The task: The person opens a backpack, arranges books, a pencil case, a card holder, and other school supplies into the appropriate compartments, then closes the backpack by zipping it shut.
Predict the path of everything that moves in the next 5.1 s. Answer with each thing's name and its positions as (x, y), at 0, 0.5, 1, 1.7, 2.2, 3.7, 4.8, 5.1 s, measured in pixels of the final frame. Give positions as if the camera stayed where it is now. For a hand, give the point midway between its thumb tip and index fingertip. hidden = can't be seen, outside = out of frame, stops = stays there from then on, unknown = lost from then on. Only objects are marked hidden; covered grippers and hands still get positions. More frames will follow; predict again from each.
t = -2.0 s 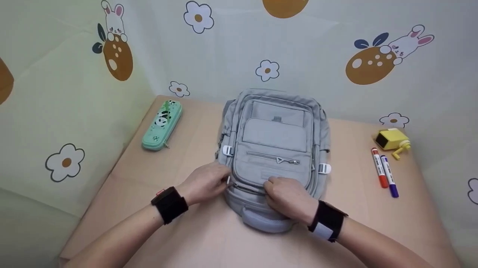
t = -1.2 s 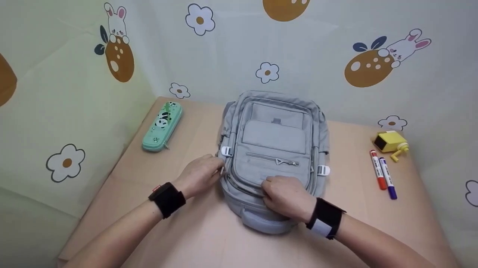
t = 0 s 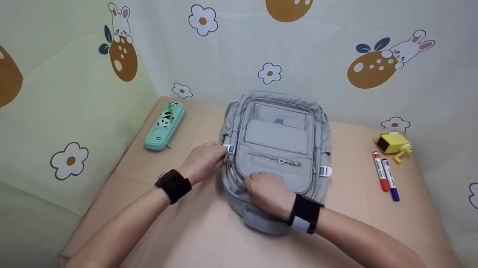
left hand: (223, 159) (224, 152) (226, 152) (230, 140) (229, 126) (243, 173) (248, 133) (245, 132)
right hand: (248, 190) (249, 189) (236, 185) (239, 181) (238, 184) (292, 195) (313, 146) (315, 139)

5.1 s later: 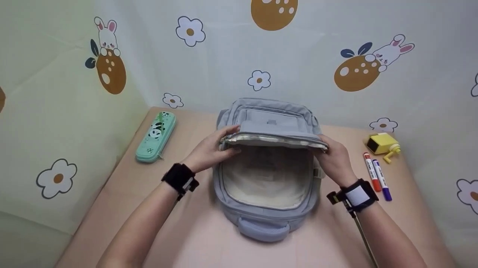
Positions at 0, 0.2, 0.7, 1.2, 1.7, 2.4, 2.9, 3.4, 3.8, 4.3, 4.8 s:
yellow hand-crank pencil sharpener: (383, 144) (383, 144) (383, 144) (383, 144) (383, 144) (378, 139) (381, 136) (382, 124) (366, 137) (293, 176) (272, 162)
left hand: (237, 140) (237, 138) (240, 126) (241, 126) (242, 127) (241, 128) (241, 126) (241, 131) (242, 130) stops
right hand: (306, 144) (306, 137) (307, 134) (347, 137) (385, 142) (379, 145) (382, 143) (380, 127) (367, 141) (292, 178) (269, 165)

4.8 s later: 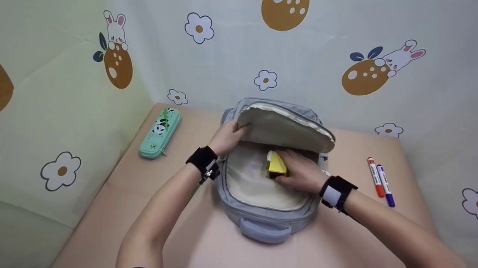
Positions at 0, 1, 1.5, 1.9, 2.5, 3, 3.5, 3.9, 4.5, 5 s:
yellow hand-crank pencil sharpener: (276, 164) (278, 156) (286, 158) stops
green panda pencil case: (160, 132) (160, 132) (160, 132) (160, 132) (160, 132) (160, 132) (160, 132) (163, 130) (170, 129) (189, 157)
left hand: (248, 127) (248, 125) (247, 130) (248, 127) (245, 129) (209, 135) (164, 133) (157, 139) (164, 140) (175, 166)
right hand: (273, 166) (278, 157) (328, 151) (315, 145) (309, 139) stops

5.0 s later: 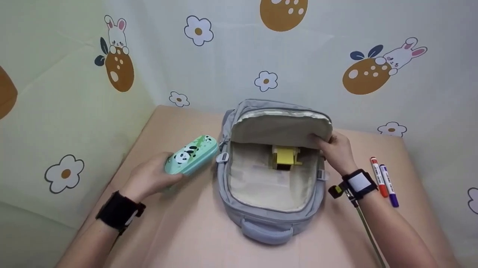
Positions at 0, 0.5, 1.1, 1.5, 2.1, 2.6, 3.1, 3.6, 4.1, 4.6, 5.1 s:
green panda pencil case: (188, 159) (240, 169) (256, 160) (259, 164) (258, 165) (262, 158) (259, 161) (259, 161) hidden hidden hidden
left hand: (176, 167) (223, 181) (251, 169) (256, 174) (254, 185) (260, 169) (232, 135) (241, 144) (244, 164) (238, 185) (235, 196)
right hand: (310, 140) (309, 138) (310, 139) (309, 138) (309, 139) (310, 140) (308, 139) (314, 147) (316, 175) (312, 191) (310, 200)

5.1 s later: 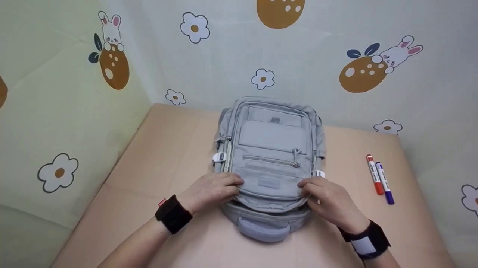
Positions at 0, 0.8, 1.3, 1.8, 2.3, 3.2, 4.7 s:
left hand: (232, 195) (234, 199) (225, 145) (224, 139) (225, 140) (225, 144) (225, 153)
right hand: (306, 198) (298, 203) (288, 192) (247, 171) (226, 166) (232, 154) (236, 184)

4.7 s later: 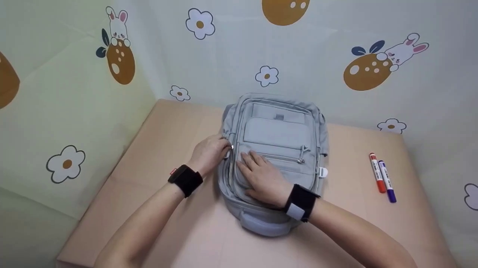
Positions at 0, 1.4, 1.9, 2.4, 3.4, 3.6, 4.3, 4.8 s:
left hand: (228, 149) (223, 171) (223, 172) (222, 180) (225, 187) (224, 187) (235, 198) (244, 201)
right hand: (239, 179) (248, 185) (264, 189) (264, 184) (272, 187) (279, 189) stops

